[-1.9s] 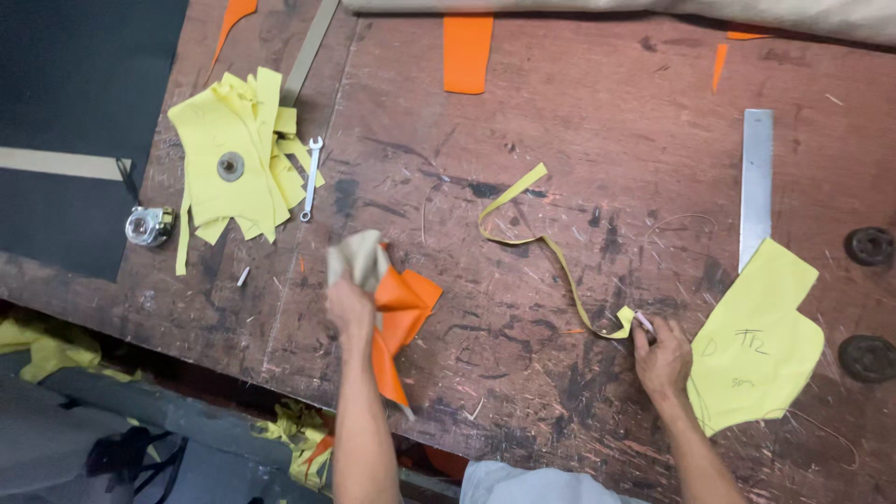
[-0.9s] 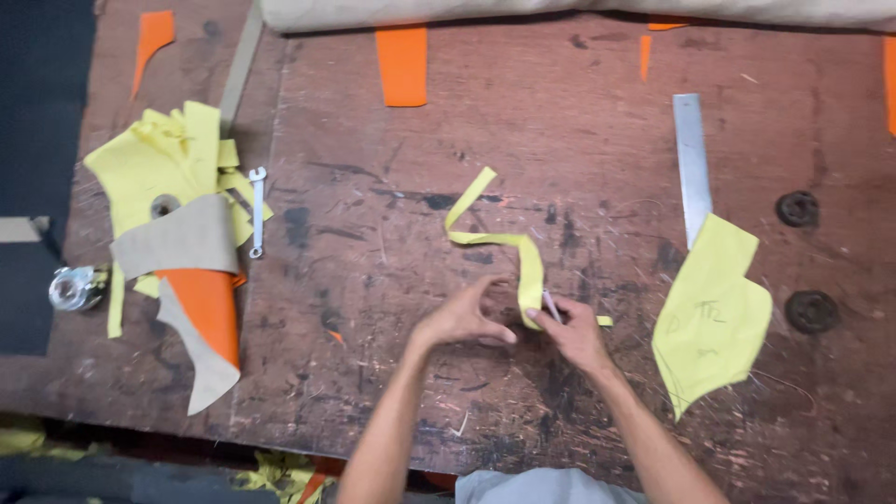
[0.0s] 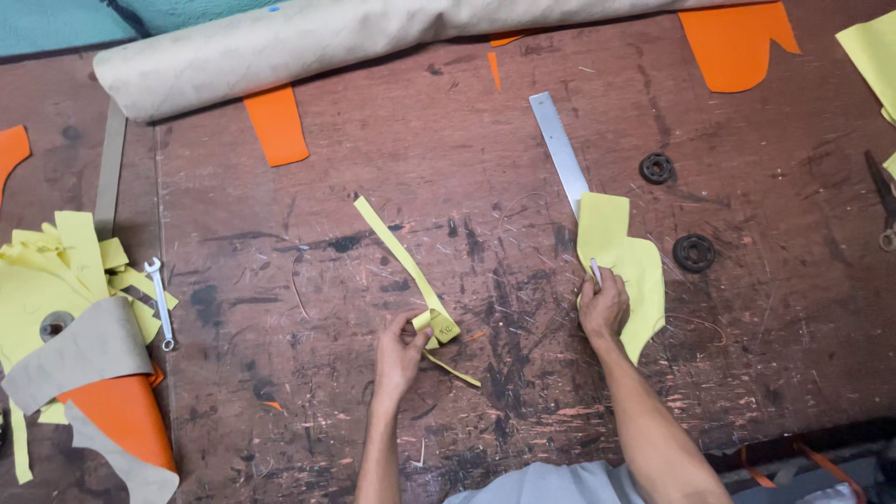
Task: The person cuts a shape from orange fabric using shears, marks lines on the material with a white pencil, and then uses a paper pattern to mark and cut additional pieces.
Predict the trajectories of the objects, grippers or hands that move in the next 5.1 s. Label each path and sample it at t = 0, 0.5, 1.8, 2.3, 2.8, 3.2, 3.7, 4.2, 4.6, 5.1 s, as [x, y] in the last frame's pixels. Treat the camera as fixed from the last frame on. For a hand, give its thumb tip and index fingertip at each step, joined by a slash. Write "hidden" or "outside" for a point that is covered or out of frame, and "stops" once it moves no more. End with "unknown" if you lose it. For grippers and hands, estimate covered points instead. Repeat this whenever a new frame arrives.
long yellow paper strip: [431, 305] [414, 275] [414, 275] [414, 275] [414, 275] [414, 275] [414, 275] [414, 275] [421, 299] [550, 257]
yellow paper pattern piece with writing: [623, 277] [566, 291] [513, 297] [513, 297] [513, 297] [513, 297] [515, 311] [535, 300] [574, 310] [600, 307]
white pencil: [596, 273] [541, 307] [681, 142] [784, 169] outside outside [669, 247] [598, 275] [574, 281] [590, 272]
steel ruler: [560, 154] [560, 154] [582, 142] [697, 177] outside outside stops
round black metal weight: [655, 168] [655, 168] [720, 139] [843, 153] outside outside hidden hidden hidden hidden
round black metal weight: [693, 253] [693, 253] [714, 140] [826, 157] outside outside hidden hidden hidden hidden
left hand: [428, 331]/[422, 313] [494, 323]/[461, 289] [587, 188]/[555, 182] [702, 221]/[686, 204] outside outside [580, 270]/[534, 254] [525, 296]/[504, 276] [457, 315]/[450, 320] [617, 264]/[589, 224]
right hand: [587, 276]/[597, 267] [533, 310]/[534, 301] [659, 173]/[692, 137] [763, 177]/[791, 165] outside outside [666, 261]/[663, 249] [584, 293]/[583, 285] [561, 305]/[576, 274] [576, 285]/[579, 274]

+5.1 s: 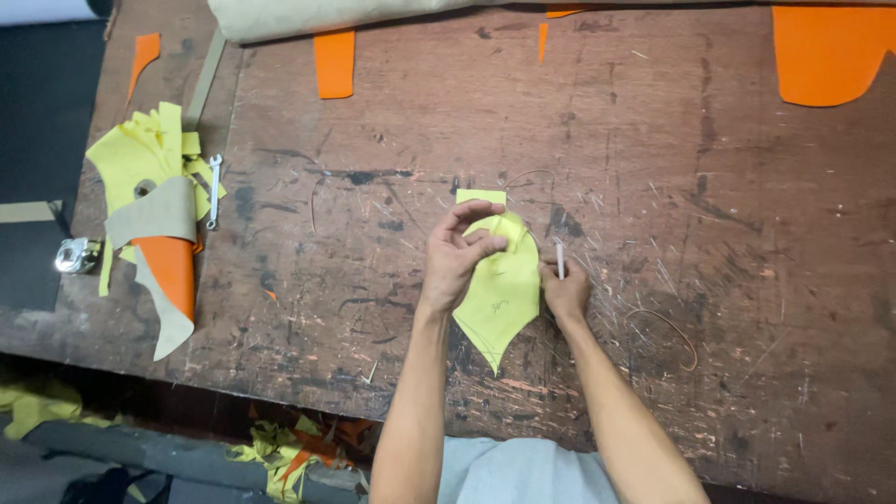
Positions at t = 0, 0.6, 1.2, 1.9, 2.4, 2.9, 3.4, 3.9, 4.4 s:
long yellow paper strip: [483, 231] [530, 243] [538, 241] [577, 231] [737, 193] outside outside stops
yellow paper pattern piece with writing: [496, 287] [496, 287] [510, 249] [546, 236] [855, 190] outside outside hidden hidden
white pencil: [560, 260] [608, 262] [550, 261] [585, 251] [858, 239] outside outside [849, 194] [789, 104]
left hand: [502, 241]/[490, 203] [480, 275]/[443, 250] [484, 268]/[467, 257] [533, 259]/[521, 244] [812, 252]/[794, 224] outside [852, 261]/[853, 241] [562, 197]/[551, 191] [340, 51]/[340, 64]
right hand: [541, 270]/[550, 261] [590, 268]/[594, 261] [537, 274]/[542, 263] [559, 256]/[578, 243] [808, 249]/[808, 236] outside outside [828, 193]/[838, 196] [843, 20]/[830, 27]

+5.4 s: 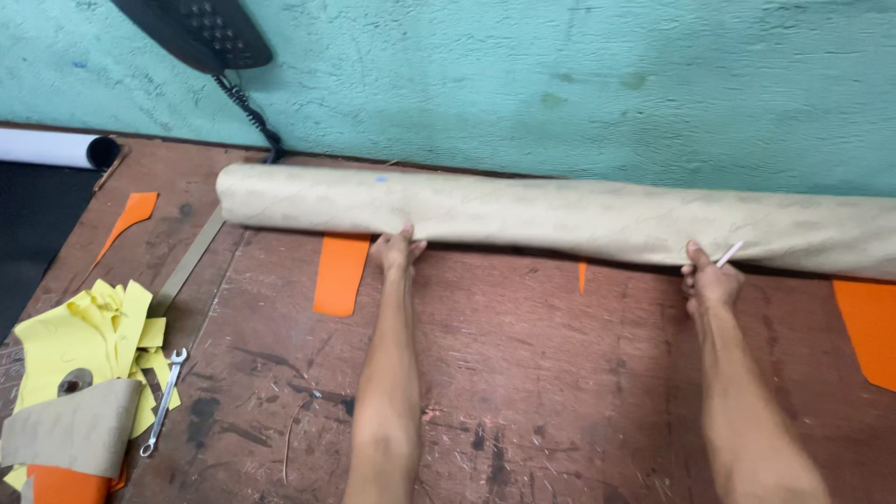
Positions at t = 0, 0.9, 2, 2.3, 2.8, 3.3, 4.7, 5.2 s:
white pencil: [729, 255] outside outside outside outside outside outside outside
roll of orange fabric with beige backing: [574, 220] [583, 503] [595, 329] [611, 319] [616, 313] [674, 355] [645, 383] [578, 375]
left hand: [409, 227]/[407, 232] [385, 464]/[379, 463] outside [857, 465]/[814, 412] outside/[894, 353] outside outside/[468, 489] outside
right hand: [691, 244]/[694, 259] outside outside outside outside outside outside outside

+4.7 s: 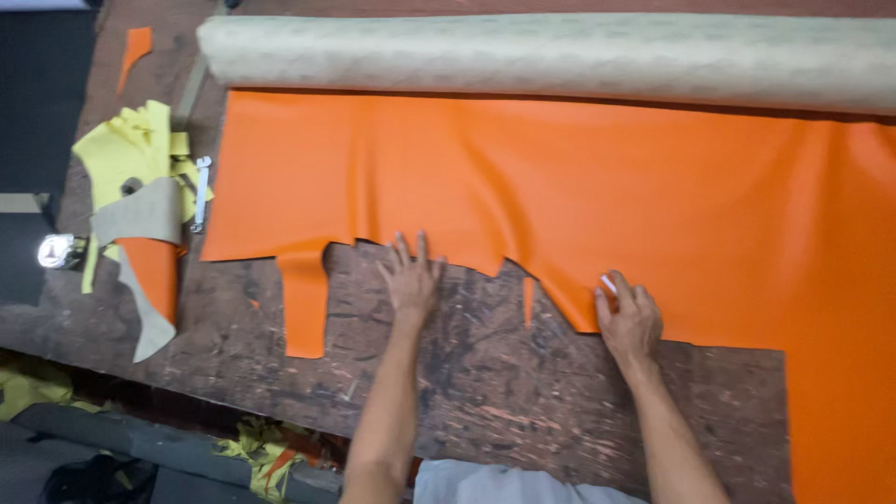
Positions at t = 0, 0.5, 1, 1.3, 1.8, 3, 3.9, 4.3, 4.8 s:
white pencil: [609, 284] [560, 282] [562, 283] [574, 294] [584, 333] [892, 383] [892, 457] [729, 330] [729, 233]
roll of orange fabric with beige backing: [574, 154] [496, 152] [487, 140] [503, 141] [491, 158] [568, 144] [565, 162] [576, 155] [571, 154]
left hand: [442, 258]/[418, 231] [309, 263]/[263, 268] [303, 265]/[292, 271] [303, 269]/[289, 274] [287, 298]/[275, 302] [525, 242]/[527, 243] [575, 324]/[562, 316] [604, 249]/[608, 252] [647, 304]/[631, 261]
right hand: [599, 293]/[611, 273] [544, 290]/[561, 270] [545, 286]/[563, 272] [566, 296]/[576, 290] [574, 333]/[583, 324] [884, 389]/outside [889, 477]/[893, 438] [675, 349]/[738, 298] [716, 242]/[720, 230]

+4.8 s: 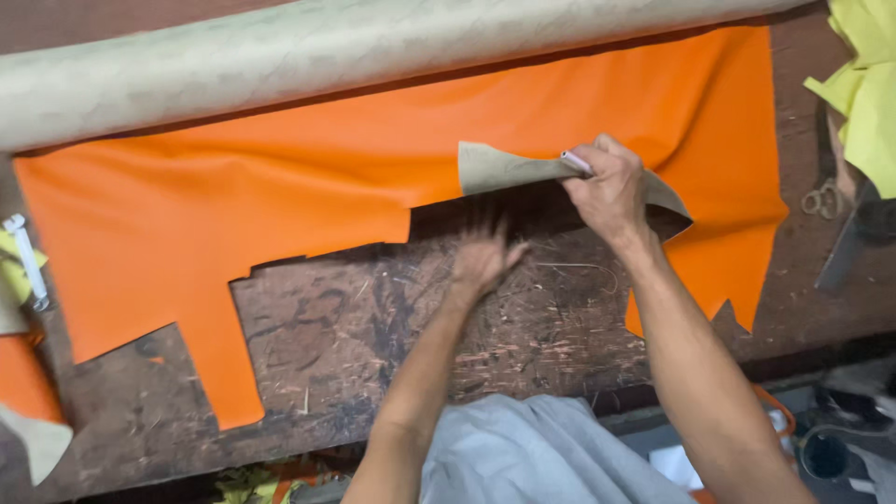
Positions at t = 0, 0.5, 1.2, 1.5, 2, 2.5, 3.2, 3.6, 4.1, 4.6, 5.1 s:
white pencil: [577, 162] [559, 151] [739, 309] [797, 306] [794, 246] outside [691, 295] [694, 322] [714, 341] [730, 358] [846, 307]
roll of orange fabric with beige backing: [413, 119] [398, 101] [397, 147] [399, 139] [432, 150] [422, 105] [406, 102] [446, 116] [375, 125] [412, 101] [443, 98]
left hand: [533, 243]/[509, 206] [508, 266]/[510, 252] [210, 339]/[161, 379] [186, 358]/[173, 375] [175, 293]/[131, 296] outside/[195, 20] [210, 302]/[166, 346] [194, 274]/[205, 287] [201, 297]/[213, 290] [252, 285]/[264, 276] [302, 291]/[305, 291]
right hand: [569, 174]/[569, 161] [545, 162]/[551, 148] [728, 288]/[774, 303] [768, 298]/[783, 314] [768, 242]/[766, 238] outside [652, 279]/[650, 295] [677, 266]/[671, 269] [755, 326]/[738, 327] [692, 345]/[697, 344] [834, 301]/[856, 293]

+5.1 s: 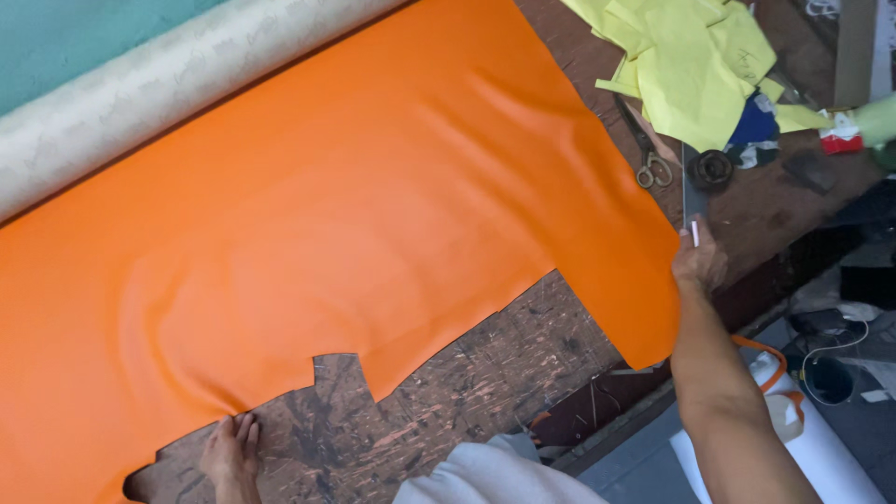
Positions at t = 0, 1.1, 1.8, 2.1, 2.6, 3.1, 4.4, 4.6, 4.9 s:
white pencil: [694, 234] [651, 194] [599, 191] [493, 254] [276, 383] [150, 431] [173, 438] stops
roll of orange fabric with beige backing: [280, 196] [288, 205] [294, 205] [244, 216] [117, 287] [71, 310] [78, 298] stops
left hand: [222, 410]/[228, 409] [298, 378]/[293, 378] [250, 373]/[262, 382] [243, 371]/[250, 377] outside outside outside outside outside
right hand: [683, 232]/[696, 219] [630, 202]/[639, 205] [575, 201]/[595, 195] unknown

